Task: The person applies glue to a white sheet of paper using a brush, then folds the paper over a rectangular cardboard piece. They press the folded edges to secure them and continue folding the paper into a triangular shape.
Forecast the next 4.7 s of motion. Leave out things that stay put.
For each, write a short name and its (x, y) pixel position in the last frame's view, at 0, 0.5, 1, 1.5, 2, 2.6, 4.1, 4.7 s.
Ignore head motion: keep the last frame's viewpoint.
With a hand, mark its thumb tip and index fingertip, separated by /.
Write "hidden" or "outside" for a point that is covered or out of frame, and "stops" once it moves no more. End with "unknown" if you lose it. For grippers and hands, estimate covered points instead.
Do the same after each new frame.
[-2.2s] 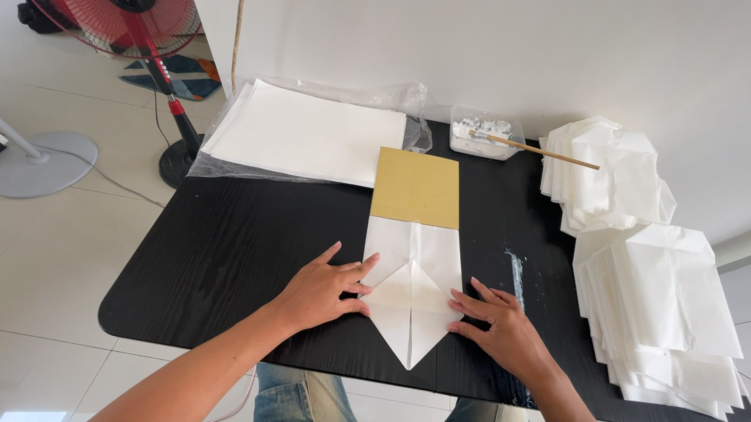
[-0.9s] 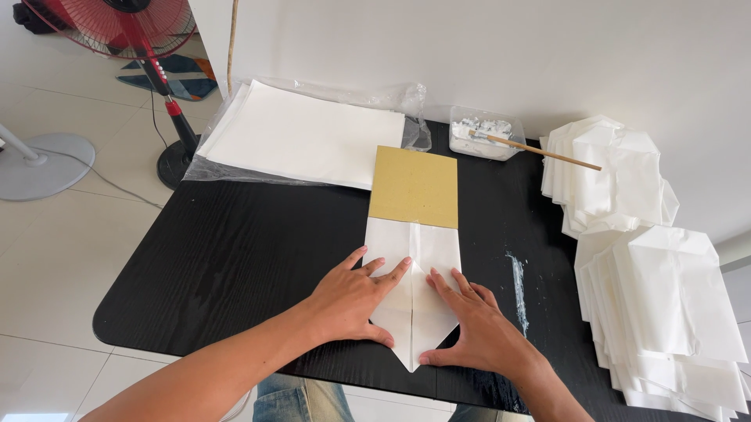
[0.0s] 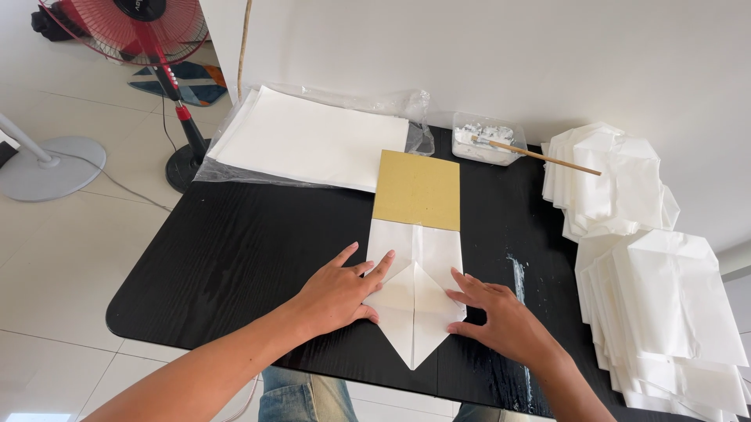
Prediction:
left hand: (381, 323)/(394, 257) (379, 317)/(385, 244) (392, 319)/(395, 243) (396, 336)/(411, 248) (410, 361)/(415, 255) (398, 297)/(397, 244) (401, 301)/(395, 297) (408, 301)/(406, 289)
right hand: (449, 331)/(453, 268) (453, 329)/(455, 277) (442, 332)/(448, 264) (428, 346)/(436, 264) (411, 368)/(424, 258) (425, 302)/(436, 277) (419, 309)/(431, 301) (508, 217)/(506, 214)

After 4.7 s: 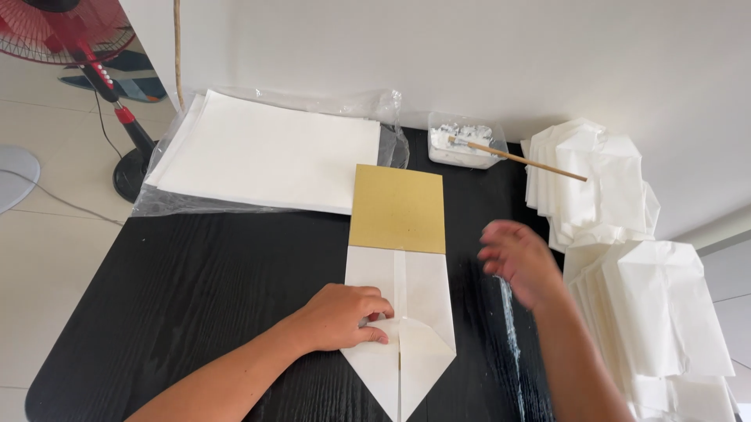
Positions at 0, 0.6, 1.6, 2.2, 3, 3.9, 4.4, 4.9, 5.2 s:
wooden-handled glue brush: (518, 159) (530, 154) (520, 262) (519, 268) (513, 275) (518, 265) (519, 272) (521, 271) (537, 275)
left hand: (388, 342)/(386, 325) (392, 325)/(386, 320) (384, 315)/(386, 298) (382, 313)/(386, 302) (382, 312)/(386, 302) (383, 313)/(387, 287) (382, 312)/(387, 290) (382, 309)/(384, 310) (381, 308)/(383, 310)
right hand: (491, 236)/(489, 231) (554, 150)/(542, 157) (563, 227)/(548, 252) (553, 248)/(540, 259) (548, 259)/(531, 271) (554, 251)/(539, 261) (551, 251)/(543, 264) (552, 250)/(543, 266) (565, 253)/(557, 270)

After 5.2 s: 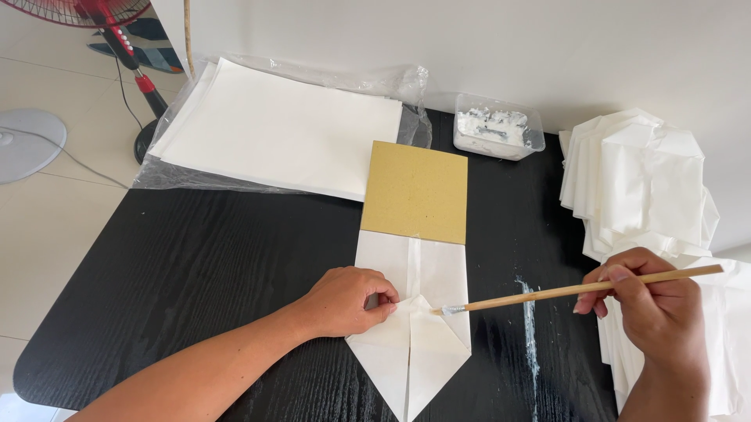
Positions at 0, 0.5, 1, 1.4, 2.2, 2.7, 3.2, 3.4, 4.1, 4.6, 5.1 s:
wooden-handled glue brush: (576, 290) (585, 295) (577, 292) (566, 288) (564, 279) (551, 282) (551, 287) (574, 287) (568, 289) (591, 292) (570, 286)
right hand: (613, 267)/(599, 285) (620, 273)/(604, 291) (612, 271)/(601, 289) (608, 267)/(591, 282) (611, 262)/(592, 272) (596, 263)/(579, 275) (591, 264)/(576, 280) (613, 266)/(596, 280) (610, 267)/(592, 284) (632, 271)/(617, 288) (613, 266)/(596, 278)

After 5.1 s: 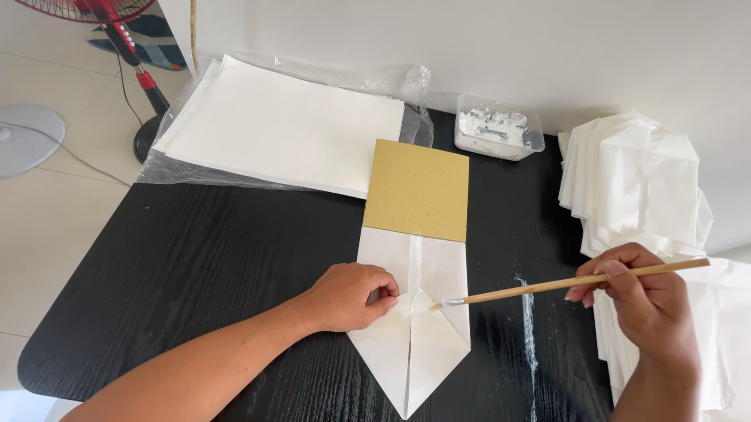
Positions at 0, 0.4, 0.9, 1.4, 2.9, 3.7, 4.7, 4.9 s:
wooden-handled glue brush: (569, 282) (559, 272) (550, 273) (539, 277) (521, 280) (517, 288) (559, 286) (548, 292)
left hand: (392, 300)/(391, 305) (393, 300)/(391, 305) (393, 300)/(392, 304) (392, 301)/(394, 302) (393, 334)/(402, 281) stops
right hand: (611, 263)/(594, 275) (610, 258)/(593, 266) (597, 254)/(577, 269) (583, 257)/(566, 271) (572, 256)/(549, 275) (558, 269)/(533, 293) (597, 267)/(568, 292) (595, 273)/(565, 297)

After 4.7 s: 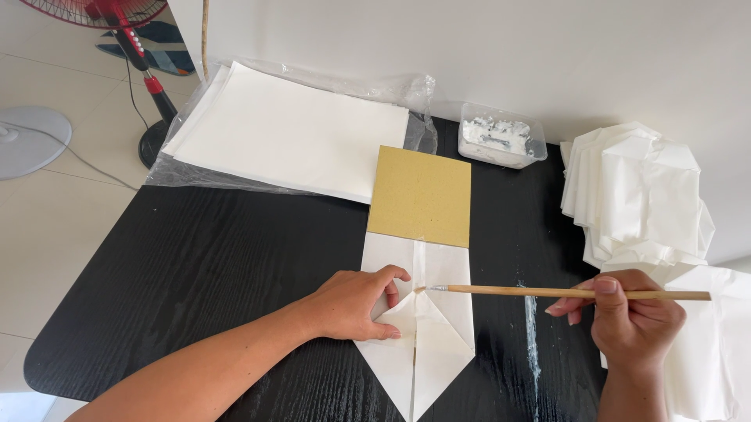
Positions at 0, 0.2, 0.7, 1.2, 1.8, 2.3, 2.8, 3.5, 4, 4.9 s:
wooden-handled glue brush: (562, 293) (552, 298) (561, 296) (556, 294) (554, 296) (524, 297) (563, 300) (540, 292) (557, 284) (533, 289)
left hand: (397, 338)/(406, 283) (397, 338)/(406, 283) (398, 338)/(406, 283) (397, 338)/(406, 284) (398, 338)/(406, 284) (397, 339)/(406, 284) (398, 338)/(406, 284) (398, 339)/(406, 284) (398, 338)/(406, 284) (398, 340)/(405, 257)
right hand: (600, 274)/(571, 299) (598, 280)/(569, 304) (603, 275)/(575, 299) (602, 270)/(570, 301) (598, 270)/(582, 296) (569, 274)/(553, 293) (607, 275)/(593, 296) (586, 264)/(569, 290) (615, 259)/(589, 286) (581, 265)/(562, 286)

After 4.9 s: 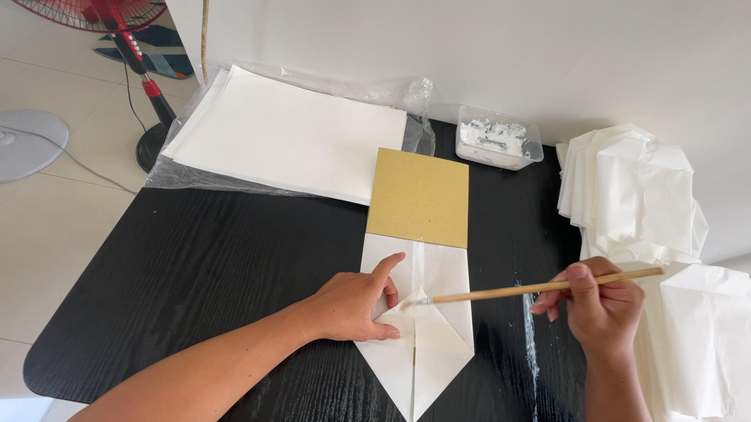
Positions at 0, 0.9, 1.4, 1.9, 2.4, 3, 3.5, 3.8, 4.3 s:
wooden-handled glue brush: (532, 288) (525, 294) (550, 290) (546, 284) (549, 287) (556, 282) (571, 287) (578, 289) (540, 288)
right hand: (578, 264)/(560, 286) (570, 272)/(548, 295) (604, 270)/(584, 290) (593, 258)/(571, 284) (596, 260)/(579, 286) (604, 256)/(586, 283) (619, 262)/(596, 287) (627, 264)/(602, 290) (589, 262)/(569, 286)

